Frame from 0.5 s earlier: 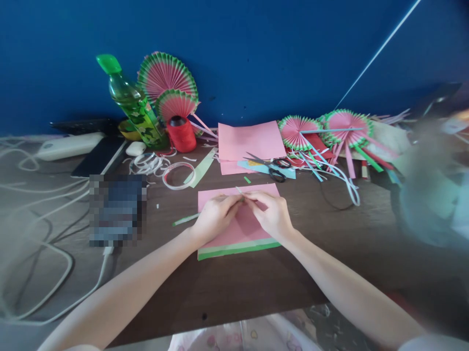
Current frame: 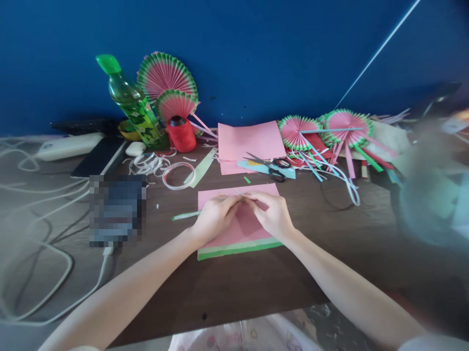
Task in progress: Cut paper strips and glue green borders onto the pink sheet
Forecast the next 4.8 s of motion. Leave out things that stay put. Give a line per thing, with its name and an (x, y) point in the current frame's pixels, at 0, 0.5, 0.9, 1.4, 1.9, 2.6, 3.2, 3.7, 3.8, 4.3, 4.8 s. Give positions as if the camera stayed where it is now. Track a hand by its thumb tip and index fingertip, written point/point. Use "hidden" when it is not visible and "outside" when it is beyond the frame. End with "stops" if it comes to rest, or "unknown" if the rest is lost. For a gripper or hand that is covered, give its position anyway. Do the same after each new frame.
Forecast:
long green paper strip: (215, 208) (214, 208) (214, 208) (214, 205) (214, 204) (226, 186) (224, 180) (221, 187) stops
white tape backing strip: hidden hidden hidden (268, 175) (298, 169) (297, 184) stops
left hand: (238, 203)/(244, 201) (238, 203)/(244, 200) (237, 203)/(245, 200) (234, 199)/(239, 204) (227, 194)/(234, 187) (230, 184)/(231, 189) (226, 179)/(228, 188) (226, 183)/(231, 183) (225, 183)/(230, 182) (224, 183)/(230, 185) (225, 183)/(233, 185)
right hand: (248, 200)/(239, 198) (248, 201)/(239, 199) (250, 201)/(241, 199) (280, 175)/(277, 175) (302, 164)/(296, 160) (238, 161)/(239, 170) (227, 175)/(226, 171) (229, 176)/(225, 181) (229, 177)/(225, 182) stops

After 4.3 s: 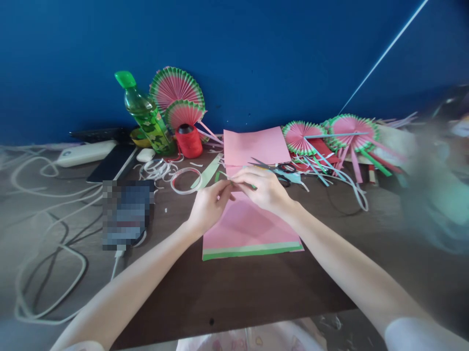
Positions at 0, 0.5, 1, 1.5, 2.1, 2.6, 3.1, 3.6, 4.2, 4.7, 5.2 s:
long green paper strip: (223, 188) (225, 190) (227, 186) (224, 196) (225, 192) (219, 192) (216, 186) (220, 193) (230, 180) (234, 182) (237, 190)
white tape backing strip: hidden hidden (241, 171) (242, 170) (241, 169) (307, 136) hidden hidden hidden hidden hidden
left hand: (231, 187)/(237, 189) (231, 187)/(239, 189) (234, 183)/(239, 186) (231, 185)/(240, 184) (233, 180)/(238, 189) (228, 176)/(233, 183) (225, 175)/(223, 185) (232, 178)/(229, 190) (228, 183)/(227, 189) (228, 184)/(228, 189) (230, 187)/(225, 192)
right hand: (236, 184)/(231, 188) (238, 184)/(234, 189) (248, 170)/(244, 172) (248, 166)/(245, 169) (248, 166)/(245, 169) (317, 131)/(309, 135) unknown

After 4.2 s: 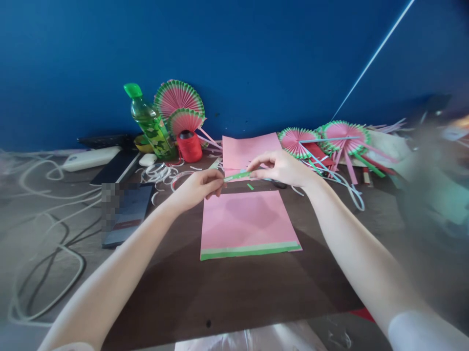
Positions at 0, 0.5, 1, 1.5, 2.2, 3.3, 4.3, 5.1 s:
long green paper strip: (227, 179) (231, 181) (234, 189) (242, 191) (234, 187) (243, 194) (260, 163) (224, 199)
left hand: (225, 182)/(224, 189) (225, 183)/(225, 189) (227, 186)/(222, 192) (226, 182)/(222, 184) (225, 181)/(221, 184) (232, 185)/(230, 190) (188, 171)/(188, 177) (223, 175)/(229, 191)
right hand: (248, 175)/(246, 174) (239, 183)/(236, 185) (237, 186)/(232, 191) (238, 182)/(237, 192) (234, 185)/(236, 195) (237, 186)/(235, 194) (268, 163)/(269, 172) (234, 193)/(230, 199)

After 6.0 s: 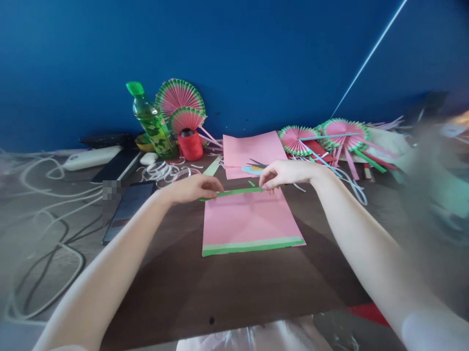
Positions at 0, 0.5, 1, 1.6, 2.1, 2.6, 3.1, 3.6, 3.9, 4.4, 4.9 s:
pink paper sheet with green border: (249, 220) (248, 231) stops
left hand: (219, 196)/(221, 195) (212, 207)/(216, 203) (209, 200)/(212, 200) stops
right hand: (263, 191)/(262, 191) (261, 197)/(263, 197) (264, 193)/(268, 191) (264, 196)/(269, 194) stops

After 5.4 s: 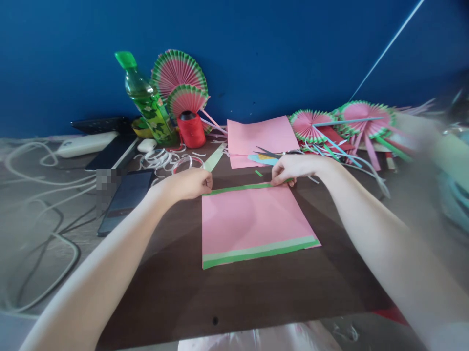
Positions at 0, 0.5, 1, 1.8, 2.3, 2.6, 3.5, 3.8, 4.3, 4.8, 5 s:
left hand: (208, 190)/(208, 192) (206, 191)/(207, 194) (203, 193)/(206, 191) (242, 197)/(242, 175) (246, 200)/(254, 182) (246, 200)/(253, 182) (248, 202)/(257, 185) stops

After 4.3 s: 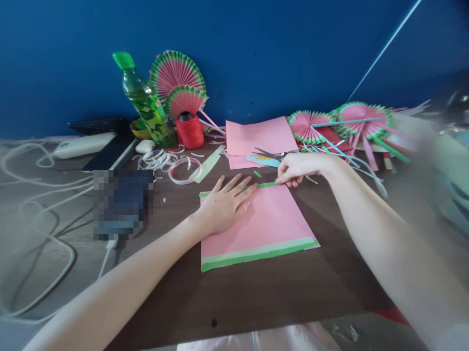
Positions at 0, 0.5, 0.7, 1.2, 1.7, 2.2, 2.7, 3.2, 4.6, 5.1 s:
pink paper sheet with green border: (252, 224) (252, 224) (252, 224) (252, 224) (252, 224) (252, 224) (231, 240) (220, 251) (219, 251) (225, 248)
long green paper strip: (243, 188) (243, 188) (243, 188) (243, 188) (243, 188) (242, 188) (225, 196) (211, 209) (205, 212) (204, 211)
right hand: (273, 186)/(283, 185) (277, 185)/(284, 185) (276, 186)/(283, 185) (279, 184)/(289, 184) (285, 183)/(293, 182) (278, 183)/(287, 180) (268, 186)/(271, 182) (260, 188)/(255, 187) (249, 178)/(251, 185) (242, 173)/(242, 179)

